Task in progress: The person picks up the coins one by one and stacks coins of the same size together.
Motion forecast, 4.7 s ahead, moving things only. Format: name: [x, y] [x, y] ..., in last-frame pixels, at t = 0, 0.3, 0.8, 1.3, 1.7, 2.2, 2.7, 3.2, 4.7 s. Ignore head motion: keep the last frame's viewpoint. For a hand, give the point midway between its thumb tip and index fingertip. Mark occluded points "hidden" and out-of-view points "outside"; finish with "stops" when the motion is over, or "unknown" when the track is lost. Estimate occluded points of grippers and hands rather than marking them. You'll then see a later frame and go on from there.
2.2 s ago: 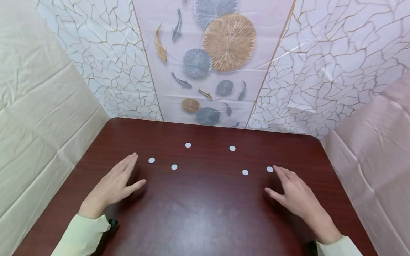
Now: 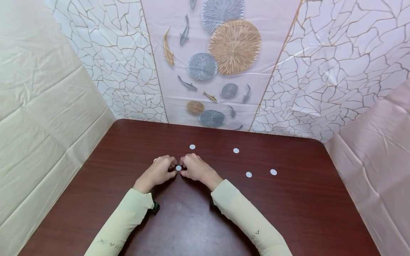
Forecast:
small silver coin: [179, 168] [179, 168] [178, 168] [178, 169] [179, 171] [182, 178] [187, 187] stops
left hand: [181, 169] [181, 169] [182, 169] [182, 169] [182, 171] [186, 179] [189, 187] stops
right hand: [186, 169] [185, 168] [186, 169] [185, 169] [185, 171] [189, 179] [194, 187] [197, 187] [253, 174]

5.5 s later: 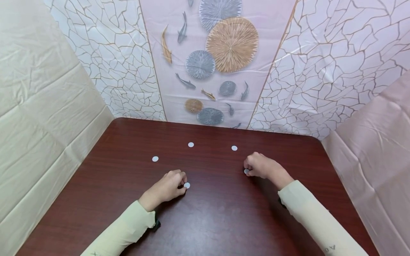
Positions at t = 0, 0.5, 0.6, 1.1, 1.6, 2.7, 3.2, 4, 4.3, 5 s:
small silver coin: [247, 171] [247, 172] [247, 172] [247, 171] [245, 170] [223, 176] [211, 180] [196, 183] [192, 183] [189, 184]
right hand: [252, 172] [252, 173] [252, 173] [252, 172] [250, 171] [227, 176] [217, 179] [202, 184] [199, 184] [195, 186]

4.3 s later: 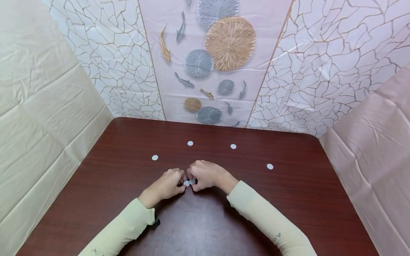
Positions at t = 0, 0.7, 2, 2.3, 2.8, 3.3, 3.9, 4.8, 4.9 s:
left hand: [189, 183] [188, 184] [187, 184] [187, 184] [186, 184] [186, 184] [187, 184] [183, 184] [180, 183]

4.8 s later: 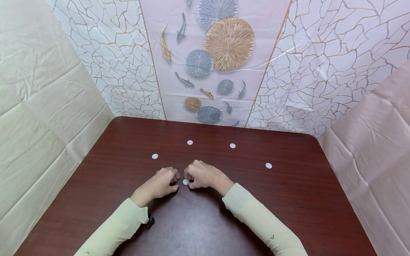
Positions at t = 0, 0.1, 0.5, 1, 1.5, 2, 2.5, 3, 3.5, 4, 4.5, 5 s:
small silver coin: [155, 156] [155, 156] [155, 156] [155, 156] [155, 156] [155, 156] [156, 156] [156, 156] [157, 157] [158, 158] [164, 158] [166, 165]
left hand: [182, 182] [180, 181] [165, 174] [154, 162] [154, 158] [159, 156] [161, 156] [161, 156] [160, 157] [162, 158] [168, 159] [170, 165]
right hand: [193, 181] [193, 181] [193, 181] [193, 181] [193, 181] [193, 181] [193, 181] [193, 181] [193, 182] [194, 181] [204, 181] [217, 179]

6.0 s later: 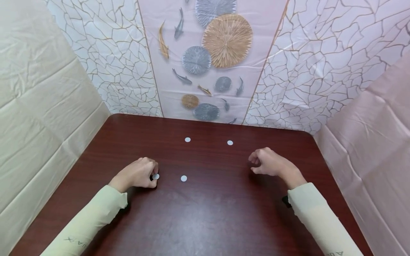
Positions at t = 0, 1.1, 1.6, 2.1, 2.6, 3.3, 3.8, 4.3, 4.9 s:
small silver coin: [266, 162] [266, 162] [265, 162] [264, 161] [263, 160] [251, 160] [232, 161] [209, 162] [190, 167]
right hand: [254, 164] [269, 161] [268, 161] [267, 162] [267, 162] [256, 160] [237, 161] [214, 162] [196, 167]

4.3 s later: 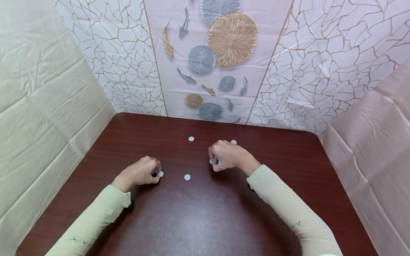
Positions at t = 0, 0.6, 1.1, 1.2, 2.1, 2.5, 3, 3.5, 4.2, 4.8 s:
small silver coin: [213, 161] [194, 166] [181, 168] [179, 169] [164, 173] [162, 173] stops
right hand: [218, 161] [200, 166] [187, 168] [185, 169] [171, 174] stops

